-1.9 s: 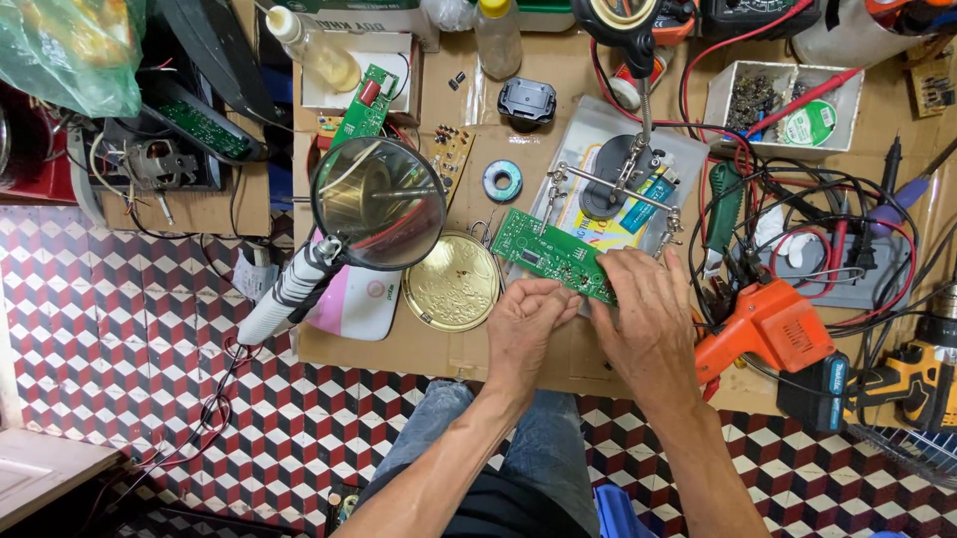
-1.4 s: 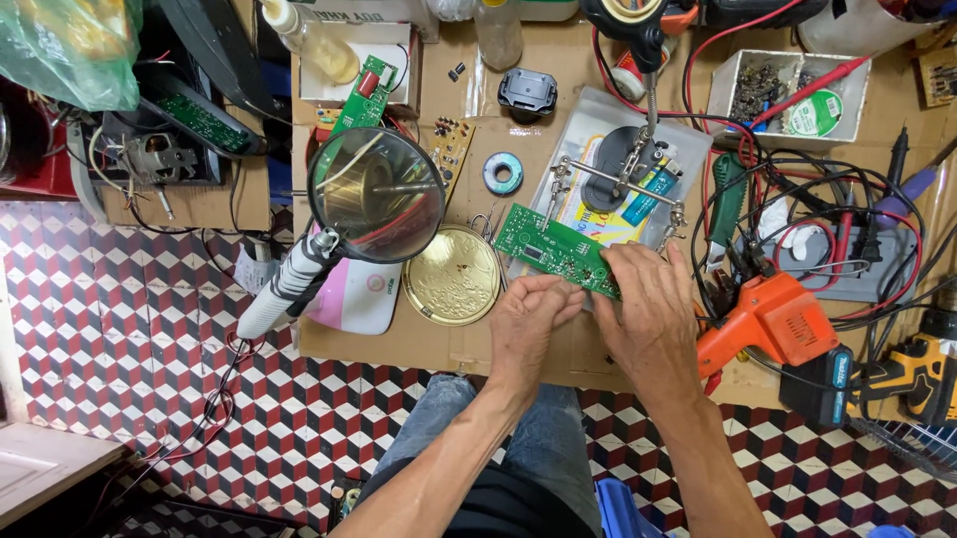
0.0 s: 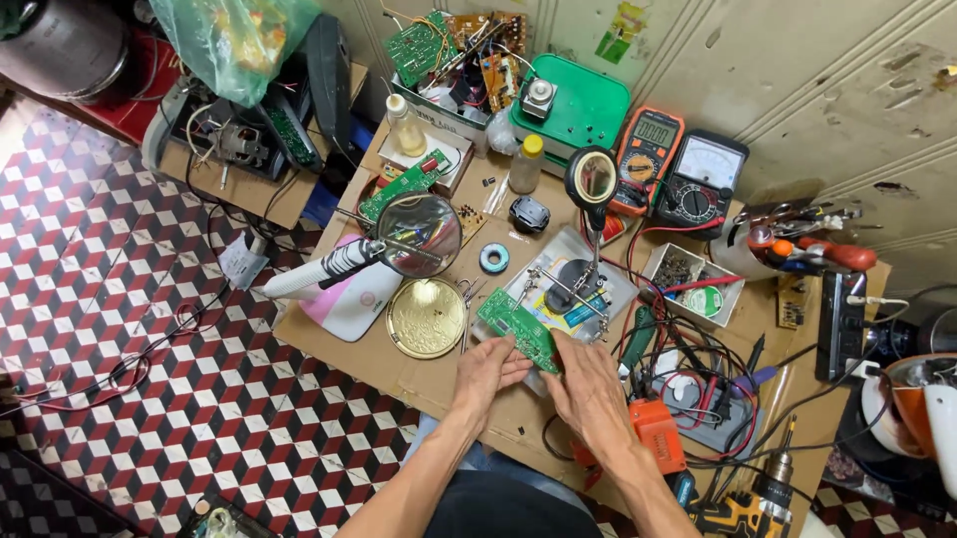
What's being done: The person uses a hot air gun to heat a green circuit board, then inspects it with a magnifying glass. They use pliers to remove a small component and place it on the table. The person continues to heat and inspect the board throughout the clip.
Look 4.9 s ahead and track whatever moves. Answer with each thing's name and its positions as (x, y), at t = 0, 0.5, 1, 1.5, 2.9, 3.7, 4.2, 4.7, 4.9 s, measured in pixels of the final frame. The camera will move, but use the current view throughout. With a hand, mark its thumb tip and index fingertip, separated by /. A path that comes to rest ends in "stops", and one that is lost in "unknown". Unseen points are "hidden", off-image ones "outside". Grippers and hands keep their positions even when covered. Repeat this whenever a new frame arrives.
green circuit board: (520, 329) (536, 344) (539, 351) (537, 353) (529, 331) (520, 328) stops
left hand: (508, 336)/(516, 347) (494, 319)/(486, 313) (543, 279)/(532, 300) (544, 282)/(523, 305) (524, 371)/(509, 360) (512, 357)/(514, 359) (512, 358)/(514, 361) (515, 351)/(515, 355) (514, 350)/(515, 356)
right hand: (545, 374)/(559, 331) (599, 324)/(586, 331) (598, 322)/(590, 316) (599, 320)/(587, 333) (559, 372)/(576, 347) (547, 375)/(545, 350) stops

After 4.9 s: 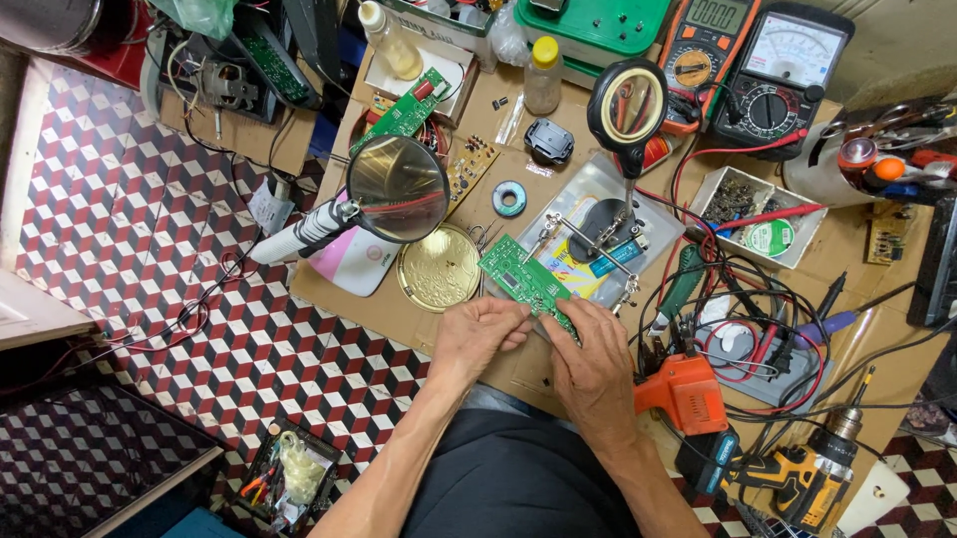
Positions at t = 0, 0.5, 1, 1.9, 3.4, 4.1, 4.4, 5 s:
green circuit board: (531, 281) (530, 280) (527, 278) (519, 277) (516, 276) (543, 293) (556, 293) (581, 290)
left hand: (522, 308)/(525, 313) (525, 308)/(521, 316) (523, 306)/(520, 310) (517, 301)/(514, 306) (519, 295)/(514, 301) (526, 300)/(521, 306) (536, 298)/(534, 305) (561, 294)/(558, 299)
right hand: (559, 344)/(548, 314) (558, 342)/(547, 312) (555, 341)/(546, 311) (534, 309)/(550, 297) (543, 300)/(566, 284) (637, 388)/(636, 387) (655, 374)/(649, 379) (643, 369)/(651, 382)

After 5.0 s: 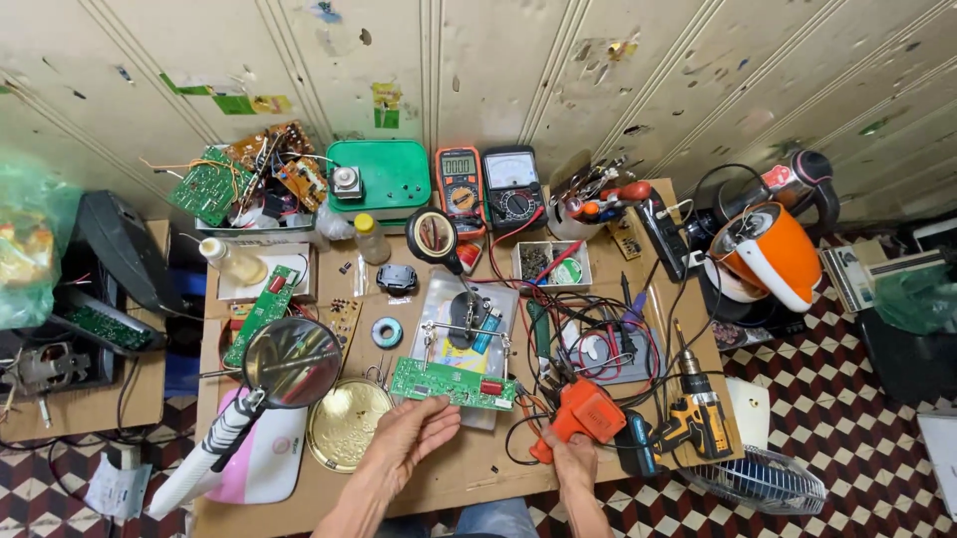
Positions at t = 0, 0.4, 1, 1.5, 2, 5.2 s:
green circuit board: (453, 386) (455, 388) (449, 401) (436, 401) stops
orange soldering gun: (588, 414) (604, 405) (594, 273) (584, 263) (587, 261) hidden
left hand: (441, 398)/(442, 405) (440, 400)/(442, 408) (420, 410)/(425, 425) (375, 406)/(369, 397) (364, 407)/(373, 393) (335, 427)/(339, 425)
right hand: (544, 430)/(557, 437) (589, 419)/(582, 421) (566, 298)/(568, 312) (555, 283)/(558, 300) (556, 281)/(558, 298) unknown

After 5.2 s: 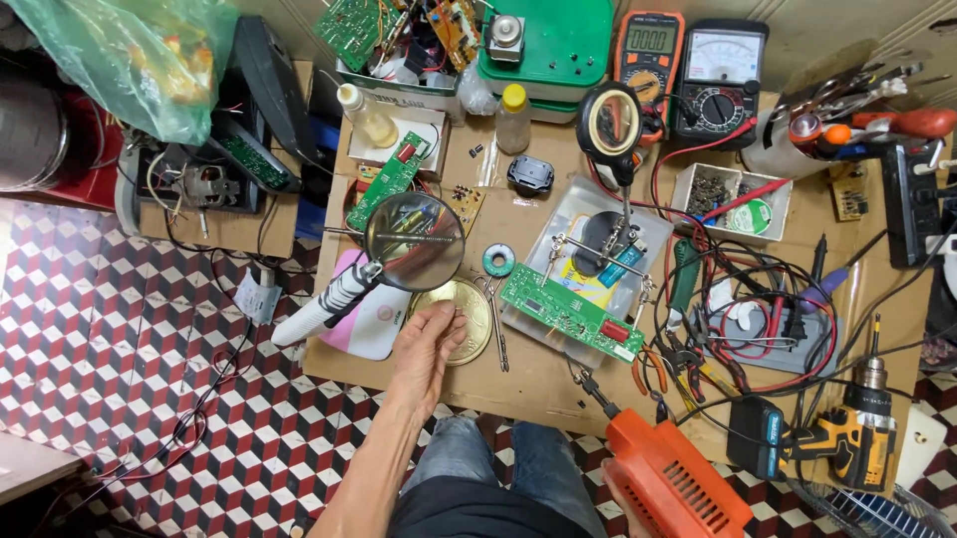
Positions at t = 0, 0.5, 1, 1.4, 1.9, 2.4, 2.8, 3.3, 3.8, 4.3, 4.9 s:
orange soldering gun: hidden hidden hidden (679, 495) (706, 507) (701, 439) (717, 418) (685, 415) (705, 395) (690, 390) (684, 418)
small blue solder spool: (498, 260) (453, 291) (474, 276) (442, 340) (457, 332) (485, 365) (512, 384) (591, 398) (563, 394) (554, 399) (546, 380)
left hand: (449, 311)/(452, 309) (443, 311)/(447, 307) (441, 321)/(446, 316) (457, 359)/(454, 350) (442, 341)/(447, 328) (472, 368)/(482, 358) (533, 409)/(532, 409) (615, 440)/(606, 439) (627, 431)/(626, 429) (555, 389)/(561, 390) (537, 354)/(539, 354)

